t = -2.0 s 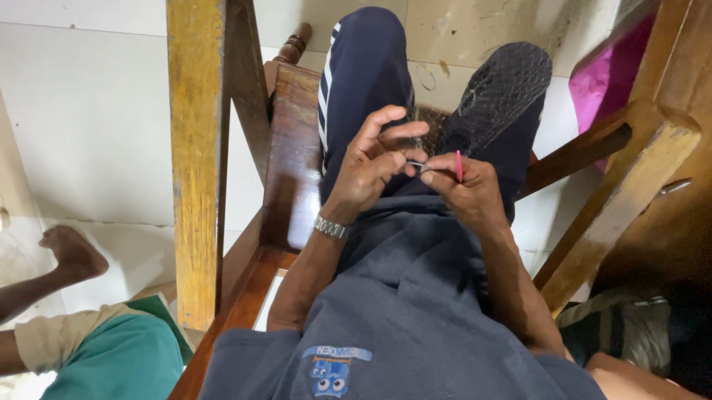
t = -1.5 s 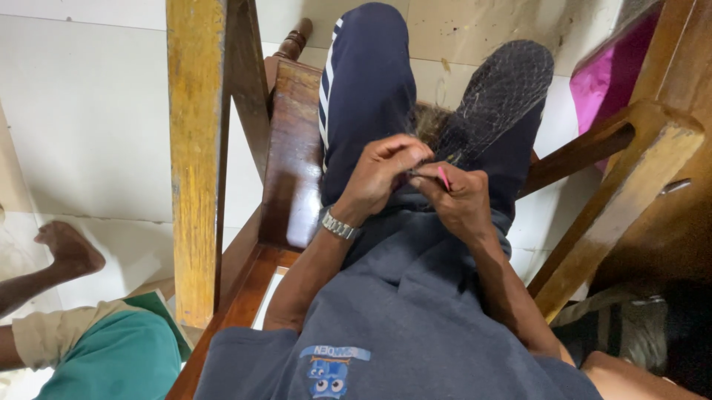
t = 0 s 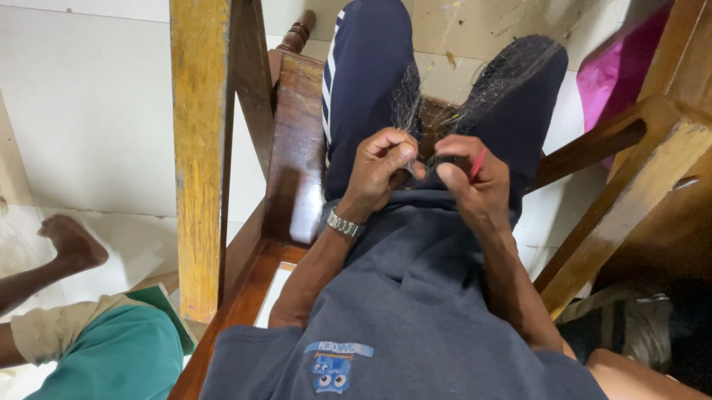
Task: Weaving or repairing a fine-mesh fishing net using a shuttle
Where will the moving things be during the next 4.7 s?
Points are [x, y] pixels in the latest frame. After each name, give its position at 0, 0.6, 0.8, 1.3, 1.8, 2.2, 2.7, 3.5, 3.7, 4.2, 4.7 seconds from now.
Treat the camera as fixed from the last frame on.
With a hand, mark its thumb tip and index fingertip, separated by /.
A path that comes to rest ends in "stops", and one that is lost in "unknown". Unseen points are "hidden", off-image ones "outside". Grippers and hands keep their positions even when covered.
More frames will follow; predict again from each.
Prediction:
pink netting shuttle: [477, 166] [498, 144] [490, 147] [489, 145] [496, 144] [484, 146] [471, 155] [432, 190] [529, 182] [612, 63] [610, 70]
fine-mesh fishing net with rings: [454, 124] [447, 124] [441, 126] [430, 127] [431, 126] [438, 121] [439, 123] [443, 125] [445, 124] [442, 124] [440, 126]
left hand: [410, 144]/[412, 148] [402, 143]/[407, 154] [399, 146]/[405, 154] [387, 141]/[389, 149] [390, 140]/[392, 146] [394, 141]/[396, 145] [394, 144]/[395, 148] [408, 151]/[410, 156] [405, 148]/[404, 156] [393, 144]/[399, 158] [391, 146]/[395, 157]
right hand: [441, 166]/[442, 151] [483, 138]/[463, 140] [469, 141]/[460, 143] [465, 143]/[459, 141] [474, 140]/[470, 133] [462, 144]/[458, 140] [449, 155]/[448, 153] [425, 187]/[422, 187] [582, 196]/[531, 181] [678, 27]/[665, 11] [681, 37]/[666, 13]

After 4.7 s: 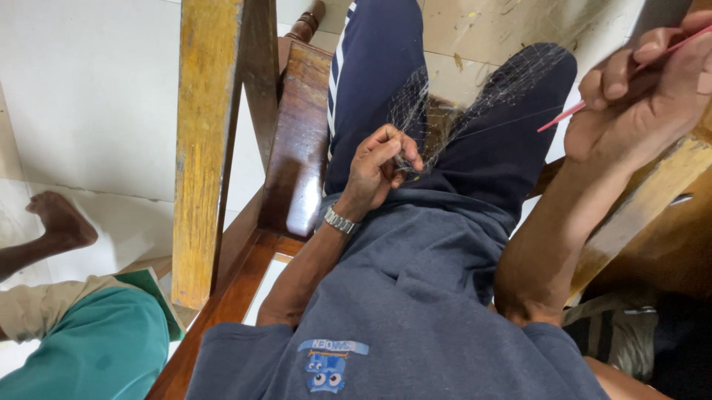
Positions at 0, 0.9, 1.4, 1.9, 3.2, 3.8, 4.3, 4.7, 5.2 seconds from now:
pink netting shuttle: [629, 76] [510, 155] [450, 189] [444, 209] [658, 101] [653, 86] [549, 111] [485, 132] [517, 183]
fine-mesh fishing net with rings: [451, 122] [452, 120] [458, 122] [465, 123] [465, 122] [460, 121] [461, 124] [444, 129] [493, 129]
left hand: [400, 140]/[403, 151] [400, 138]/[402, 151] [405, 143]/[407, 152] [412, 149]/[412, 159] [404, 141]/[406, 152] [404, 135]/[405, 133] [414, 128]/[416, 131] [395, 108]/[398, 112] [419, 83]/[423, 87]
right hand: [704, 46]/[690, 21] [489, 149]/[476, 134] [449, 184]/[446, 163] [439, 186]/[448, 173] [700, 88]/[705, 86] [673, 69]/[668, 64] [548, 103]/[549, 101] [488, 128]/[487, 126] [520, 177]/[514, 172]

